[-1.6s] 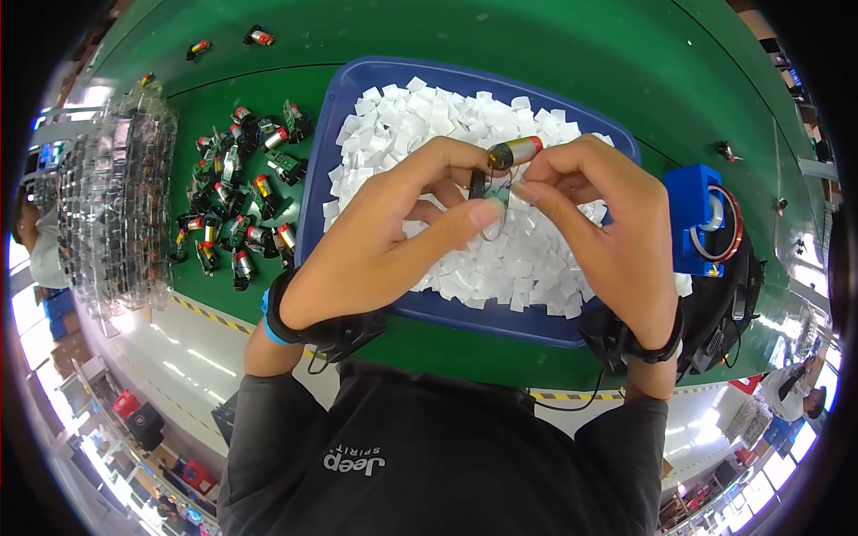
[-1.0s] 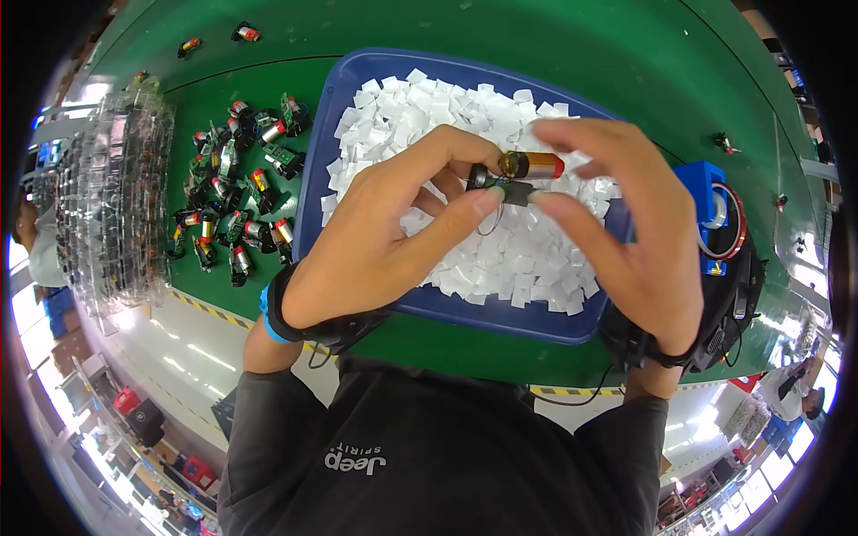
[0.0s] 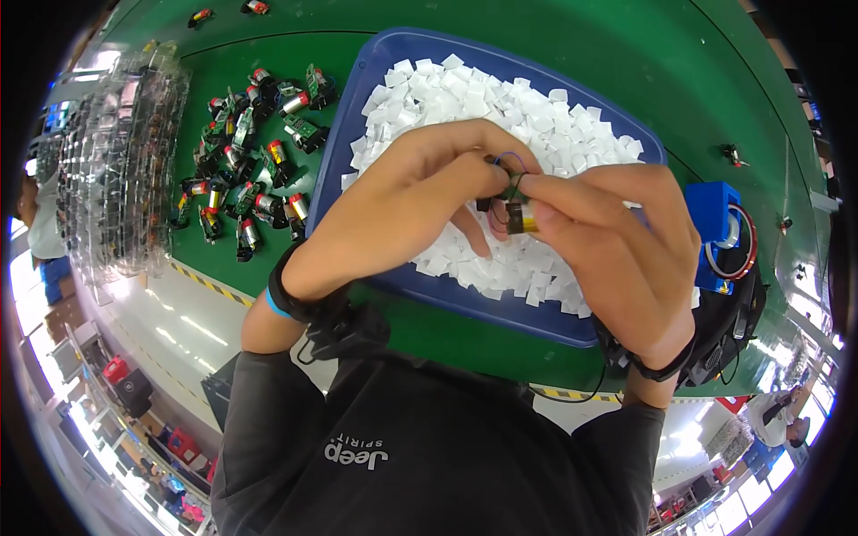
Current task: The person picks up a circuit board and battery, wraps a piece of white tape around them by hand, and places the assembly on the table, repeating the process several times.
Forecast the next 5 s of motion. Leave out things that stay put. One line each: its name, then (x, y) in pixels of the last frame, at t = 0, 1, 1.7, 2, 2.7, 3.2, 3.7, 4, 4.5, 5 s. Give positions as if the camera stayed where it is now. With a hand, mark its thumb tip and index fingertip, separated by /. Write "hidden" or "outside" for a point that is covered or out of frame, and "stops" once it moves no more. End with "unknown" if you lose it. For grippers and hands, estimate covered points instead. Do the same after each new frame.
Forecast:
circuit board with red-capped battery: (509, 201) (529, 175) (601, 189) (576, 149) hidden hidden hidden hidden outside outside
circuit board with red-capped battery: (181, 212) (181, 212) (181, 212) (181, 212) (181, 212) (181, 212) (203, 210) (499, 186) (538, 200) (534, 227)
left hand: (494, 178)/(523, 173) (528, 217)/(536, 160) (518, 216)/(533, 147) (528, 170)/(539, 112) (211, 84)/(215, 73) (187, 218)/(173, 200) (202, 225)/(186, 213) (426, 193)/(419, 161) (488, 192)/(500, 189) (475, 240)/(487, 232)
right hand: (547, 232)/(553, 211) (575, 214)/(590, 191) (555, 223)/(570, 196) (559, 192)/(567, 156) (584, 194)/(591, 160) (569, 184)/(572, 158) (573, 210)/(573, 165) (551, 225)/(544, 147) (562, 219)/(571, 190) (539, 210)/(533, 151)

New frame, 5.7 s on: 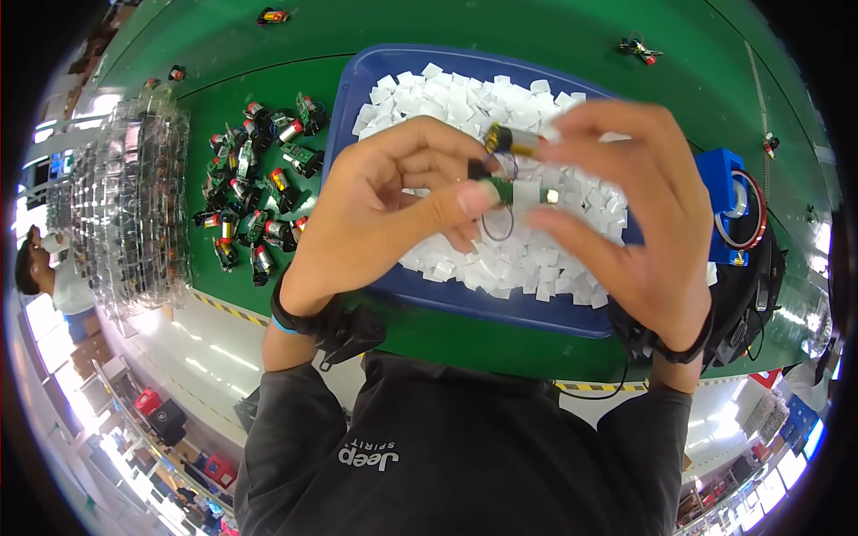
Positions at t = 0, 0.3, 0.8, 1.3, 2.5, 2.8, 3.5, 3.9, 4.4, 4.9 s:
circuit board with red-capped battery: (512, 170) (505, 167) (502, 169) (503, 161) (493, 140) (517, 192) (468, 229) (480, 203) (470, 195) (486, 176)
left hand: (485, 197)/(489, 165) (472, 187)/(485, 170) (482, 216)/(476, 162) (483, 204)/(478, 159) (472, 192)/(460, 141) (494, 221)/(493, 177) (469, 194)/(496, 180) (471, 185)/(509, 174) (483, 222)/(505, 171) (491, 213)/(492, 155)
right hand: (553, 192)/(555, 140) (550, 233)/(548, 203) (544, 208)/(553, 186) (543, 209)/(555, 190) (517, 253)/(493, 218) (543, 204)/(545, 142) (519, 252)/(501, 234) (534, 235)/(527, 210) (535, 214)/(531, 197) (544, 199)/(564, 174)

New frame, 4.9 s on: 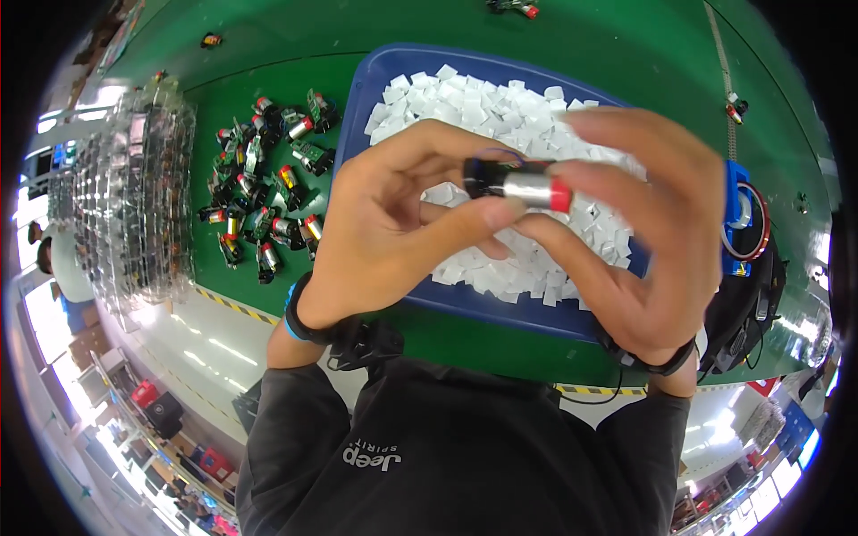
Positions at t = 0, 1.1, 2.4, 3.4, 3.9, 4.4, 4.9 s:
circuit board with red-capped battery: (517, 185) (544, 171) outside outside stops
circuit board with red-capped battery: (513, 7) (513, 7) (513, 7) (550, 168) (598, 131) (543, 146) (546, 166)
left hand: (510, 218)/(513, 160) (493, 206)/(489, 139) outside (474, 180)/(495, 181) (517, 166)/(536, 125) (514, 185)/(506, 143) (522, 209)/(517, 152)
right hand: (563, 206)/(587, 184) (545, 209)/(555, 160) (541, 249)/(551, 215) (542, 221)/(561, 186) (580, 186)/(610, 169) (567, 177)/(594, 165) (560, 201)/(567, 180)

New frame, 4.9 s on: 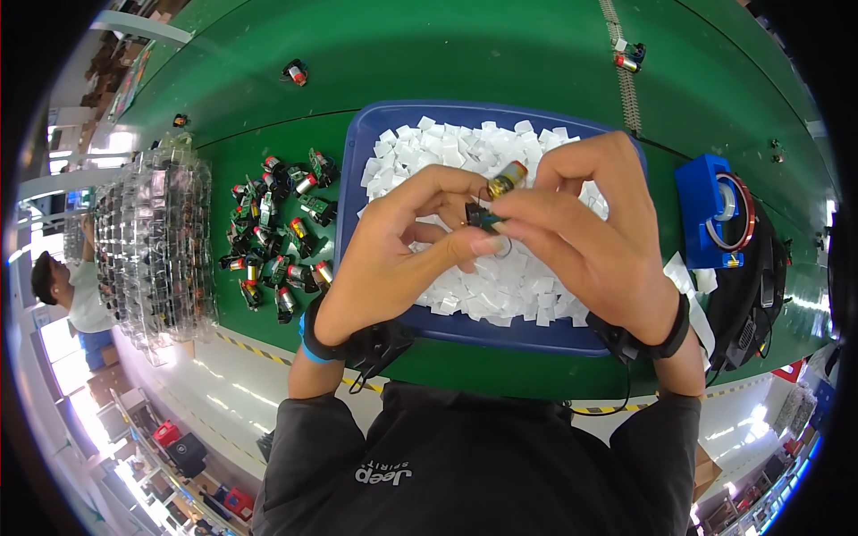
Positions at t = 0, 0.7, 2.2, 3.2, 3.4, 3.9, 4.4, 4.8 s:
circuit board with red-capped battery: (493, 201) (506, 228) (489, 223) (477, 246) (485, 253) (517, 233) (509, 220) (492, 212)
left hand: (491, 240)/(484, 189) (495, 272)/(494, 213) (471, 217)/(471, 196) (466, 230)/(470, 213) (470, 258)/(486, 224) (497, 268)/(496, 198) (493, 244)/(490, 174) (484, 232)/(490, 180)
right hand: (523, 228)/(520, 209) (523, 201)/(551, 161) (514, 233)/(509, 196) (501, 264)/(494, 231) (512, 265)/(503, 231) (558, 237)/(542, 209) (536, 254)/(534, 224) (534, 253)/(524, 233)

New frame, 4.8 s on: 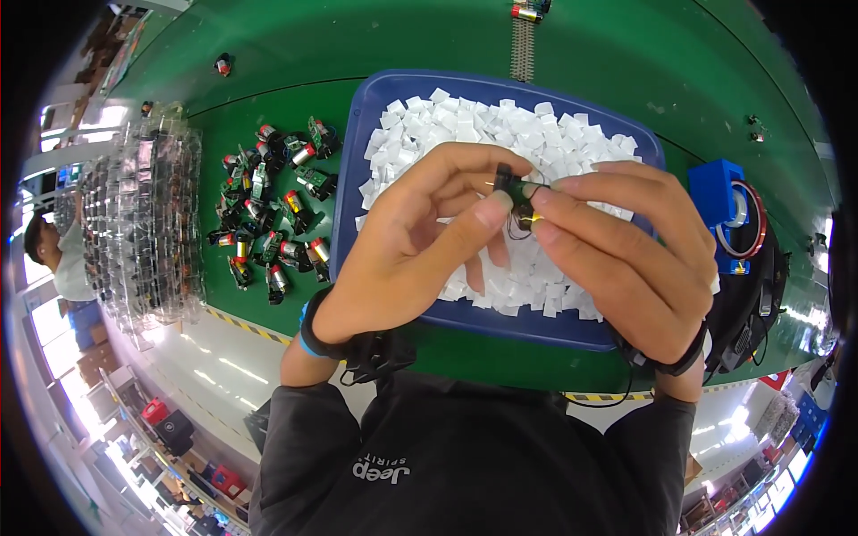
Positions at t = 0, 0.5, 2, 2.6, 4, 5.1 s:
circuit board with red-capped battery: (520, 198) (513, 210) (528, 120) (257, 58) stops
circuit board with red-capped battery: (530, 9) (530, 9) (530, 9) (530, 9) (516, 180) (527, 204)
left hand: (508, 218)/(515, 163) (498, 233)/(518, 185) (514, 133)/(510, 100) outside (502, 220)/(495, 175) (495, 232)/(505, 183)
right hand: (560, 245)/(556, 225) (553, 237)/(555, 217) (537, 208)/(532, 183) (523, 260)/(528, 212) (560, 205)/(565, 185) (561, 223)/(551, 173)

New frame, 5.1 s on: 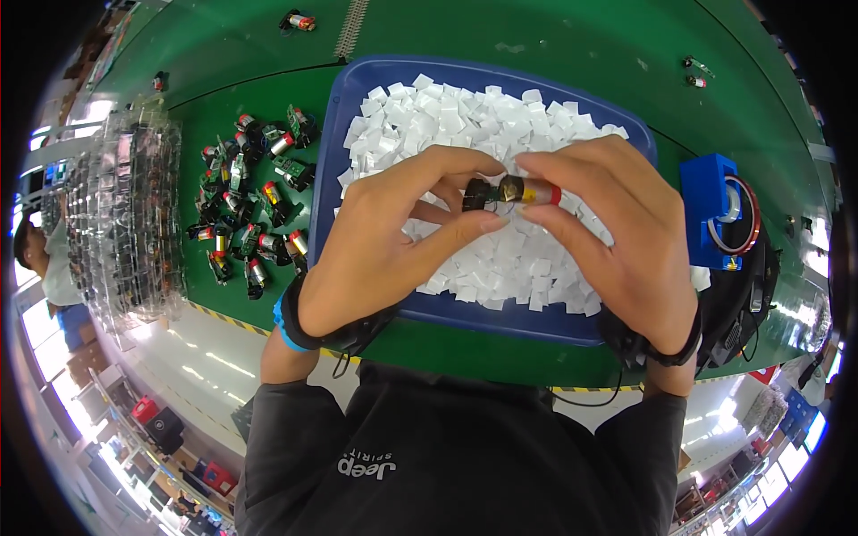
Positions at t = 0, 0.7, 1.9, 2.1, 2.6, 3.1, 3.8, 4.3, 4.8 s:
circuit board with red-capped battery: (511, 193) (458, 211) (499, 194) (503, 203) (495, 204) (393, 45) (259, 47) stops
circuit board with red-capped battery: (300, 125) (300, 125) (300, 125) (300, 125) (300, 125) (296, 127) (289, 130) (312, 165) (504, 171)
left hand: (477, 223)/(487, 171) (466, 201)/(487, 166) (475, 232)/(478, 152) (477, 227)/(477, 160) (471, 221)/(481, 167) (397, 66)/(396, 38) (300, 128)/(285, 101) (350, 163)/(336, 108) (455, 182)/(460, 167)
right hand: (547, 213)/(537, 160) (521, 243)/(523, 224) (512, 241)/(529, 194) (512, 233)/(521, 202) (513, 218)/(507, 205) (520, 222)/(523, 193) (525, 231)/(528, 208) (505, 262)/(505, 210) (527, 210)/(530, 165)

